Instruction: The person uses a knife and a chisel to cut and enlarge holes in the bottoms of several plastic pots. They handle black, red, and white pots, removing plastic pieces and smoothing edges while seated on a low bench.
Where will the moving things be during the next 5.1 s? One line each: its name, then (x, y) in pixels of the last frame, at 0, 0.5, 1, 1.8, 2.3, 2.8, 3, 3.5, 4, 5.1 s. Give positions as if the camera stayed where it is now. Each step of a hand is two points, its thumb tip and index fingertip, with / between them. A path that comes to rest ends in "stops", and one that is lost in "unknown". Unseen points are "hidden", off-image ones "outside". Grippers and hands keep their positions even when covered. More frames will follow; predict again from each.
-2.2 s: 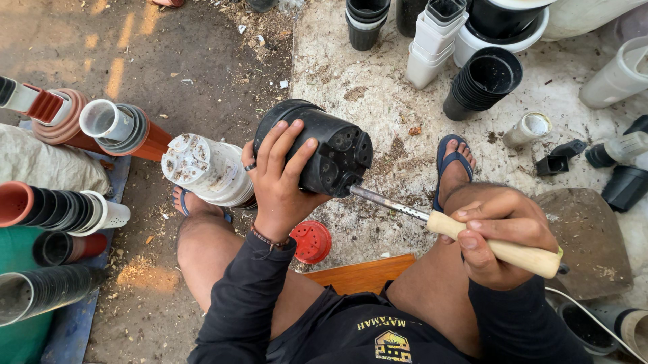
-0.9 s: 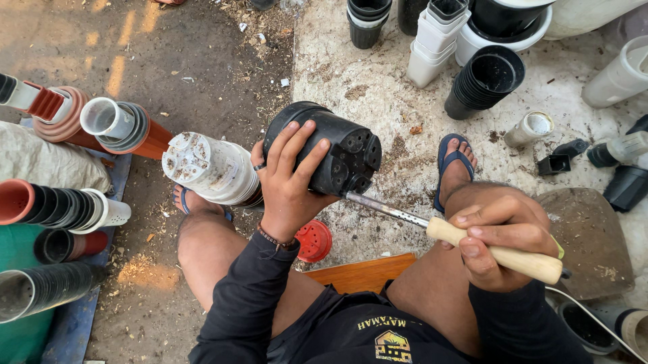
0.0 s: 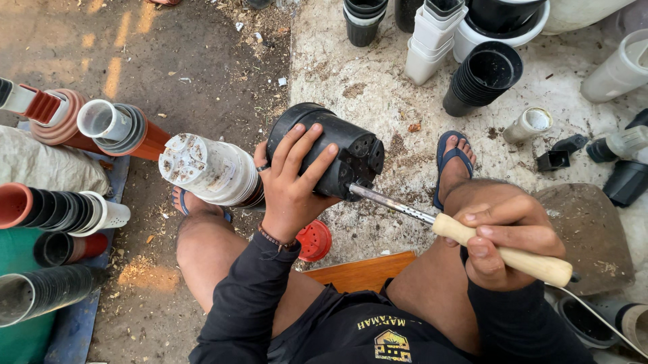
wooden-handled soldering iron: (459, 232) (460, 231) (470, 229) (464, 228) (474, 228) (467, 227) (467, 226) (468, 226) (482, 223) (494, 215)
left hand: (346, 187)/(336, 147) (346, 187)/(339, 149) (347, 186)/(339, 150) (347, 189)/(342, 154) (347, 189)/(339, 151) (351, 192)/(345, 157) unknown
right hand: (479, 239)/(492, 230) (481, 234)/(491, 230) (497, 241)/(516, 229) (487, 237)/(505, 225) (503, 236)/(523, 227) (487, 234)/(508, 227) (488, 236)/(504, 227) (487, 234)/(508, 227) (514, 232)/(536, 231) (522, 228)/(534, 218)

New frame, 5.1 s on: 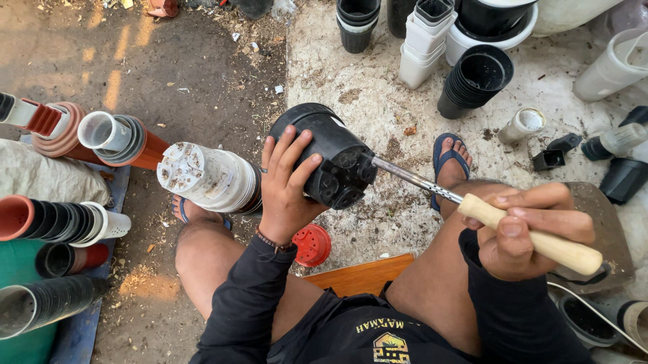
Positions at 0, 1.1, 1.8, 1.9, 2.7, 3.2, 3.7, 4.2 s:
black plastic pot: (324, 156) (326, 157) (368, 174) (378, 178) (365, 150) (376, 128) (479, 41) (474, 70)
wooden-handled soldering iron: (484, 211) (468, 212) (472, 146) (471, 143) (596, 137) outside outside outside
left hand: (341, 186)/(317, 155) (338, 190)/(328, 160) (387, 223)/(345, 147) (399, 229)/(362, 150) (362, 159)/(358, 154) (391, 149)/(398, 141) (490, 65)/(496, 59) (465, 102)/(469, 93)
right hand: (511, 223)/(523, 212) (490, 217)/(506, 213) (517, 159)/(517, 156) (513, 157)/(512, 153) (645, 161)/(635, 158) outside outside outside

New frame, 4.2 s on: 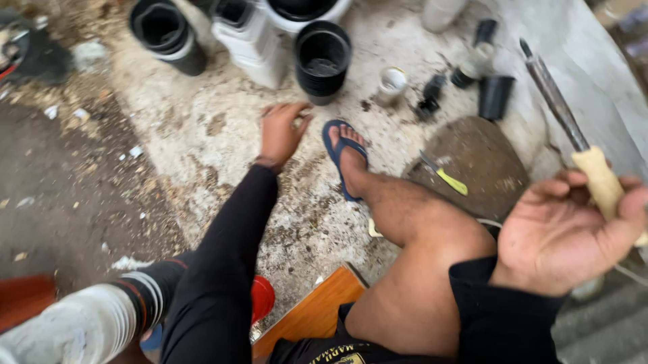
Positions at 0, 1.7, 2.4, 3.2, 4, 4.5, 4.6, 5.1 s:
wooden-handled soldering iron: (585, 154) hidden hidden hidden hidden hidden (363, 164) (363, 164)
translucent plastic pot: (56, 334) (56, 334) (69, 340) (76, 214) (204, 195) (131, 196) (151, 177) (212, 141)
left hand: (312, 116)/(310, 106) outside (125, 360)/(43, 358) outside (135, 303)/(109, 279) (99, 221)/(105, 211) (80, 224)/(69, 213) outside

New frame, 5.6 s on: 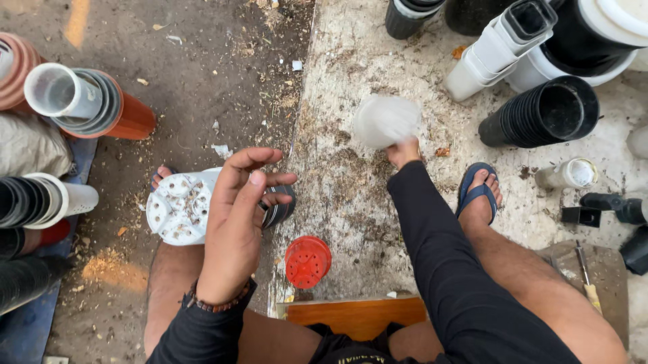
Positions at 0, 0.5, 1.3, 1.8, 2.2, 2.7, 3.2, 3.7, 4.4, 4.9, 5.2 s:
translucent plastic pot: (386, 121) (373, 129) (358, 172) (356, 258) (351, 268) stops
white plastic pot: (185, 206) (185, 206) (185, 206) (185, 206) (185, 206) (224, 216) (251, 206) (336, 82) (385, 132) (387, 143) (384, 144)
left hand: (256, 173)/(267, 151) (251, 174)/(261, 152) (204, 197)/(207, 178) (202, 237)/(130, 200) (220, 281)/(163, 217) (255, 264)/(202, 206) (266, 263)/(212, 206) (248, 265)/(200, 211) (239, 293)/(211, 268) (286, 339)/(283, 285) (315, 333)/(311, 274)
right hand: (406, 112)/(392, 109) (404, 116)/(390, 116) (375, 157)/(375, 160) (368, 294)/(369, 287) (274, 248)/(278, 206) (207, 275)/(166, 200) (240, 252)/(203, 193) (383, 55)/outside (387, 122)/(406, 96) (372, 144)/(383, 114) (370, 153)/(390, 102)

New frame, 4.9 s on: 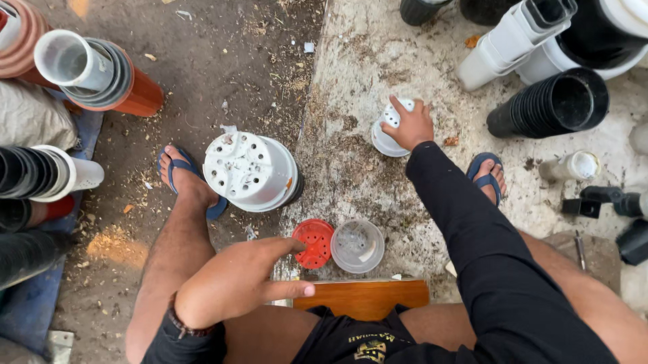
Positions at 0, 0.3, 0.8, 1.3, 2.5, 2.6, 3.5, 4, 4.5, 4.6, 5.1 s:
white plastic pot: (397, 127) (395, 127) (424, 173) (434, 180) (420, 221) (418, 221) (420, 235) (417, 230) (411, 214) (406, 209) (401, 181)
left hand: (308, 295)/(302, 248) (336, 291)/(330, 237) (385, 220)/(361, 174) (404, 240)/(401, 183) (418, 251)/(426, 209) (417, 250)/(427, 209) (417, 260)/(425, 219) (420, 258)/(429, 219) (405, 244)/(414, 209) (400, 237)/(409, 205) (387, 225)/(393, 185)
right hand: (384, 127)/(396, 97) (382, 134)/(405, 83) (422, 243)/(510, 182) (480, 260)/(549, 184) (441, 265)/(446, 258) (442, 263)/(447, 260) (456, 242)/(456, 231) (442, 253)/(449, 246) (512, 149)/(514, 146) (519, 140)/(512, 138) (509, 155)/(511, 148)

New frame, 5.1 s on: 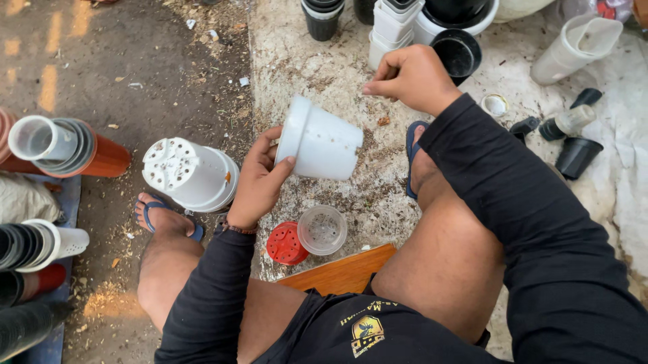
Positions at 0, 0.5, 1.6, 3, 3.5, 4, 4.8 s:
white plastic pot: (319, 141) (313, 137) (313, 135) (306, 129) (314, 143) (318, 161) (295, 164)
knife with yellow-green handle: hidden hidden hidden (578, 240) (534, 216) (520, 207) (328, 170)
left hand: (293, 158)/(290, 129) (275, 154)/(280, 125) (274, 140)/(279, 120) (261, 131)/(284, 110) (300, 153)/(304, 129) (309, 171)/(303, 146) (295, 184)/(291, 163)
right hand: (369, 86)/(373, 82) (365, 98)/(373, 90) (368, 145)/(339, 133) (398, 126)/(416, 62) (523, 184)/(531, 173) (514, 220)/(523, 211) (339, 185)/(347, 168)

